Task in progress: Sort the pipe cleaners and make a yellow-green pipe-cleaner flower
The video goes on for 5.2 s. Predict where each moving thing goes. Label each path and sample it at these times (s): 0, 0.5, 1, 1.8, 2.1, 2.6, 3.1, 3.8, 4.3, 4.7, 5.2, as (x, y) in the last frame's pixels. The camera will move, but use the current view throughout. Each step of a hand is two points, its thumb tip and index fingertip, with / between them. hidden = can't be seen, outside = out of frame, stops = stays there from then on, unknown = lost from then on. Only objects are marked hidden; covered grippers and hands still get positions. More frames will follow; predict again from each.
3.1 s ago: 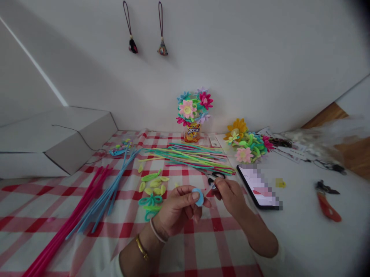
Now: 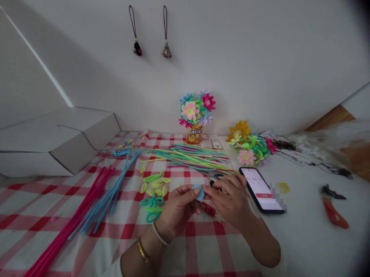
light blue pipe-cleaner coil: (199, 192) (200, 194) (203, 196) (204, 197) (204, 198) (201, 193) (202, 193) (204, 195) (205, 197) (194, 186) (150, 166)
small translucent glue stick: (207, 185) (214, 186) (220, 187) (214, 191) (217, 191) (220, 187) (215, 188) (217, 188) (217, 185) (220, 179) hidden
left hand: (201, 189)/(202, 192) (203, 192)/(203, 192) (209, 196)/(208, 198) (209, 197)/(209, 198) (209, 198)/(209, 198) (207, 194)/(205, 193) (208, 196)/(207, 194) (208, 197)/(208, 194) (210, 198)/(208, 195) (200, 188)/(199, 186) (151, 169)/(151, 167)
right hand: (212, 189)/(204, 188) (216, 182)/(214, 181) (216, 190)/(213, 187) (212, 191)/(209, 191) (214, 190)/(212, 190) (216, 188)/(217, 191) (211, 190)/(215, 196) (215, 188)/(221, 195) (218, 184)/(220, 188) (220, 181)/(220, 178) (218, 186)/(218, 189)

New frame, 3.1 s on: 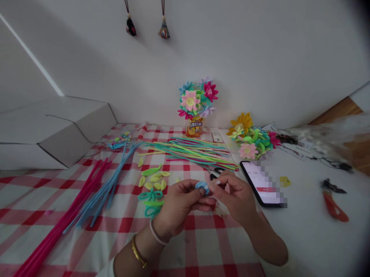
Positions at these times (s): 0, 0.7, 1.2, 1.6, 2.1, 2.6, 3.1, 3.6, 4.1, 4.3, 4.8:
light blue pipe-cleaner coil: (202, 188) (205, 189) (205, 191) (194, 180) (146, 159) (148, 160) (180, 180) (188, 190) stops
yellow-green pipe-cleaner petal: (178, 181) (178, 181) (178, 181) (178, 181) (178, 181) (183, 187) (202, 176) (210, 174) (201, 178) stops
small translucent glue stick: (216, 182) (218, 182) (218, 179) (220, 172) hidden hidden hidden hidden hidden hidden hidden
left hand: (209, 190)/(207, 188) (209, 192)/(208, 189) (211, 192)/(209, 190) (200, 182)/(199, 180) (148, 162)/(147, 160) (150, 162)/(151, 160) (182, 179)/(182, 179) (189, 187)/(191, 189) stops
right hand: (212, 185)/(216, 191) (216, 182)/(222, 189) (219, 178)/(221, 182) (221, 175)/(221, 172) (218, 180)/(218, 182) (187, 183)/(184, 182) (204, 178)/(201, 172) (210, 176)/(213, 174) (202, 179)/(202, 179) (202, 178)/(199, 174) (209, 178)/(210, 173)

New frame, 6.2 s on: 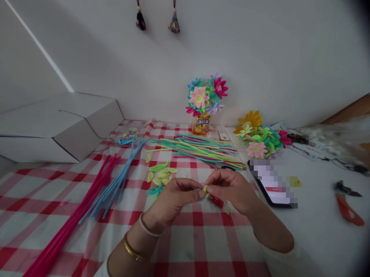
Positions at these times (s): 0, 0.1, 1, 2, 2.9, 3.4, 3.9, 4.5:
light blue pipe-cleaner coil: (193, 184) (192, 183) (177, 166) (206, 196) (205, 197) (206, 197) (203, 186) (204, 186)
yellow-green pipe-cleaner petal: (206, 190) (206, 190) (173, 156) (204, 181) (204, 183) (202, 181) (198, 176) (199, 175)
yellow-green pipe-cleaner petal: hidden hidden (187, 180) (209, 191) (208, 191) (207, 189) (206, 177) (208, 174)
left hand: (207, 194)/(206, 190) (207, 195)/(207, 191) (174, 164)/(173, 163) (205, 189)/(202, 184) (202, 187)/(204, 188) (210, 194)/(207, 187) (206, 186)/(202, 178) (201, 180)/(199, 175)
right hand: (206, 186)/(208, 186) (206, 187)/(209, 187) (190, 186)/(191, 189) (213, 189)/(214, 186) (210, 187)/(214, 186) (209, 184)/(212, 181) (206, 183)/(207, 184) (208, 182)/(207, 179)

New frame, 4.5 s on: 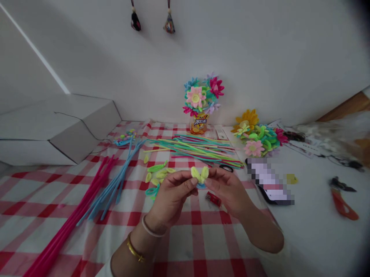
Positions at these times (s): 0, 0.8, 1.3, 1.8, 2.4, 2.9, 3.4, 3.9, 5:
light blue pipe-cleaner coil: (201, 185) (202, 187) (202, 192) (203, 185) (203, 186) (203, 186) (203, 185) (203, 185) (209, 181)
yellow-green pipe-cleaner petal: (195, 174) (195, 177) (192, 182) (192, 178) (192, 179) (196, 184) (196, 184) (191, 178) (198, 182)
yellow-green pipe-cleaner petal: (205, 173) (205, 173) (202, 179) (201, 174) (202, 177) (206, 185) (206, 184) (200, 176) (201, 172)
left hand: (198, 180)/(196, 175) (200, 182)/(197, 178) (202, 186)/(196, 174) (200, 181)/(194, 167) (203, 184)/(195, 166) (206, 190)/(197, 166) (206, 189)/(198, 165) (202, 183)/(192, 163) (188, 171)/(185, 173)
right hand: (204, 181)/(204, 178) (204, 180)/(202, 178) (202, 187)/(200, 184) (204, 183)/(203, 168) (205, 186)/(204, 167) (209, 179)/(209, 166) (207, 180)/(209, 160) (207, 182)/(207, 161) (212, 176)/(210, 167)

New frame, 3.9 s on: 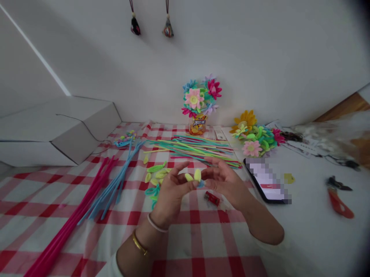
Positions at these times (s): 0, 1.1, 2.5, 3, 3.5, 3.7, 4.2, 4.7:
light blue pipe-cleaner coil: (201, 184) (206, 180) (200, 182) (200, 179) (198, 180) (199, 180) (200, 185) (194, 178)
yellow-green pipe-cleaner petal: (189, 178) (196, 182) hidden hidden hidden hidden hidden hidden
yellow-green pipe-cleaner petal: (198, 175) (198, 171) (191, 176) (191, 175) (190, 175) (190, 175) (193, 178) (187, 172)
left hand: (199, 182)/(190, 163) (186, 171)/(183, 172) (198, 182)/(195, 181) (197, 181)/(194, 175) (196, 181)/(190, 169) (196, 181)/(190, 169) (199, 184)/(194, 169) (192, 177)/(190, 170)
right hand: (204, 181)/(205, 161) (209, 175)/(208, 166) (208, 177)/(207, 171) (204, 183)/(204, 172) (202, 185)/(202, 173) (202, 185)/(202, 173) (203, 181)/(203, 173) (223, 170)/(222, 168)

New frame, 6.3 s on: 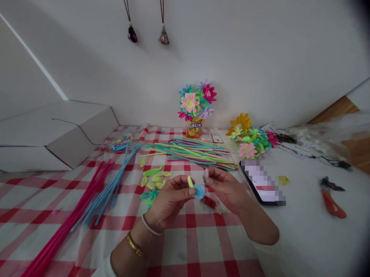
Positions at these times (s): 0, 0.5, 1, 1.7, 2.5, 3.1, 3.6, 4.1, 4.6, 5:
light blue pipe-cleaner coil: (199, 192) (200, 196) (196, 192) (198, 182) (194, 182) (195, 190) (190, 183) (189, 184) (192, 185) (195, 189)
red lighter: (209, 202) (209, 202) (209, 202) (209, 202) (209, 202) (209, 202) (206, 200) (208, 175) (215, 180) (213, 184)
yellow-green pipe-cleaner petal: hidden hidden hidden (187, 182) (182, 180) (184, 183) (178, 176) (178, 176) (181, 179) (184, 181)
yellow-green pipe-cleaner petal: (190, 182) (192, 185) (191, 180) (193, 174) (189, 175) (191, 179) (184, 172) (183, 172) (188, 175) (191, 177)
small translucent glue stick: (206, 175) (203, 180) (206, 176) (209, 173) (201, 177) (202, 177) (195, 173) (197, 176) (200, 180) (202, 183)
left hand: (196, 189)/(193, 183) (196, 192)/(196, 186) (194, 185)/(193, 181) (196, 187)/(193, 173) (195, 184)/(191, 184) (195, 189)/(196, 185) (187, 183)/(185, 181) (188, 182)/(188, 181) (191, 185)/(191, 184) (195, 188)/(194, 187)
right hand: (208, 180)/(208, 176) (203, 185)/(203, 183) (204, 181)/(205, 180) (204, 178)/(206, 179) (201, 180)/(201, 180) (202, 182)/(202, 178) (210, 204)/(211, 200) (206, 179)/(205, 178) (215, 167)/(210, 184) (213, 174)/(208, 186)

